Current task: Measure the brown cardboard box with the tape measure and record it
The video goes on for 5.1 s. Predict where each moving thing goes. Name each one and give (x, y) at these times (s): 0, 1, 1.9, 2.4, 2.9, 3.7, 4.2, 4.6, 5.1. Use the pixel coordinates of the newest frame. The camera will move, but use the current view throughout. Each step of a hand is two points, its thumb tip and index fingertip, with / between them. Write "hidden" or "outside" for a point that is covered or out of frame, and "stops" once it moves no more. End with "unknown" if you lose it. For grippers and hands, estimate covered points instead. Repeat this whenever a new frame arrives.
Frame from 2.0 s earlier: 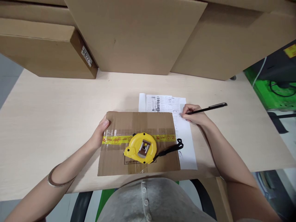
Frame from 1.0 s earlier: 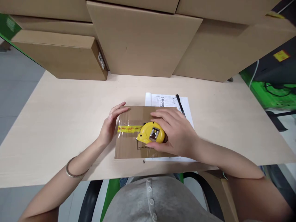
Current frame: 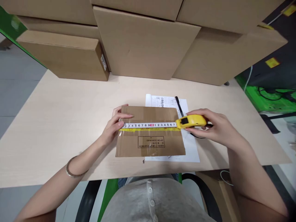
yellow tape measure: (192, 121) (187, 123) (189, 153) (179, 149) (176, 127) (172, 98) (177, 97) (180, 156) (195, 121)
left hand: (124, 123)/(130, 118) (124, 123)/(131, 115) (163, 166)/(163, 142) (153, 155)/(171, 158) (154, 155)/(186, 163) (154, 164)/(177, 155) (154, 164)/(178, 155) (158, 161)/(190, 168) (121, 113)/(131, 114)
right hand: (186, 129)/(184, 116) (177, 129)/(178, 121) (190, 150)/(183, 156) (189, 145)/(181, 154) unknown

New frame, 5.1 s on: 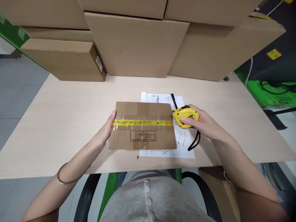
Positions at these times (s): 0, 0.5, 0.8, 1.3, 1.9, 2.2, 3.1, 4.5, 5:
small cardboard box with yellow tape: (143, 126) (149, 122) (149, 125) (150, 125) (150, 124) (150, 124) (138, 129) (140, 127) hidden
yellow tape measure: (186, 117) (219, 139) (161, 108) (149, 117) (210, 121) (213, 121) (157, 113) (144, 128) (144, 128)
black pen: (174, 102) (174, 102) (174, 102) (174, 102) (174, 102) (174, 102) hidden (179, 94) (200, 110)
left hand: (113, 110)/(124, 111) (121, 144)/(116, 109) (120, 150)/(103, 108) (122, 148)/(115, 122) (121, 147)/(117, 123) (121, 146)/(117, 122) (111, 117)/(107, 97) (119, 109)/(123, 110) unknown
right hand: (181, 119)/(183, 116) (208, 149)/(205, 132) (155, 126)/(161, 96) (146, 124)/(138, 115) (207, 130)/(205, 117) (209, 130)/(205, 115) (143, 124)/(147, 100) (181, 104)/(181, 110) (175, 110)/(182, 110)

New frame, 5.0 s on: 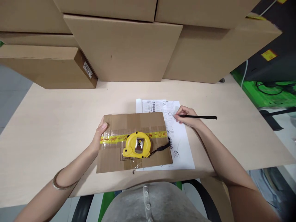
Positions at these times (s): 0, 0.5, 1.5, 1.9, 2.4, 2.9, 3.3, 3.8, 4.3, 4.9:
black pen: (197, 117) (197, 115) (199, 116) (199, 116) (199, 116) (199, 116) (199, 115) (199, 114) (172, 111) (163, 116)
right hand: (172, 117)/(178, 116) (172, 117)/(179, 119) (173, 117)/(180, 118) (173, 118)/(180, 118) (173, 117)/(180, 118) (173, 117)/(181, 118) (173, 118)/(181, 118) (174, 117)/(181, 118) (169, 119)/(179, 127) (131, 163)/(135, 128)

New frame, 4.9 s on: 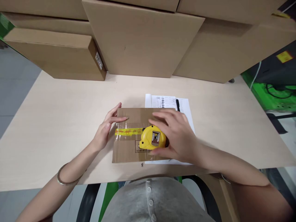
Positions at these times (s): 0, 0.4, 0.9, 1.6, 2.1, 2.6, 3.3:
yellow tape measure: (154, 138) (135, 130) (142, 126) (198, 127) (202, 127) (123, 129) (179, 157)
left hand: (109, 123)/(126, 121) (100, 121)/(125, 116) (118, 129)/(125, 119) stops
right hand: (149, 154)/(150, 122) (124, 142)/(120, 129) (137, 134)/(128, 122) (190, 133)/(191, 120) (190, 135)/(194, 122) (122, 140)/(114, 126) (185, 163)/(173, 163)

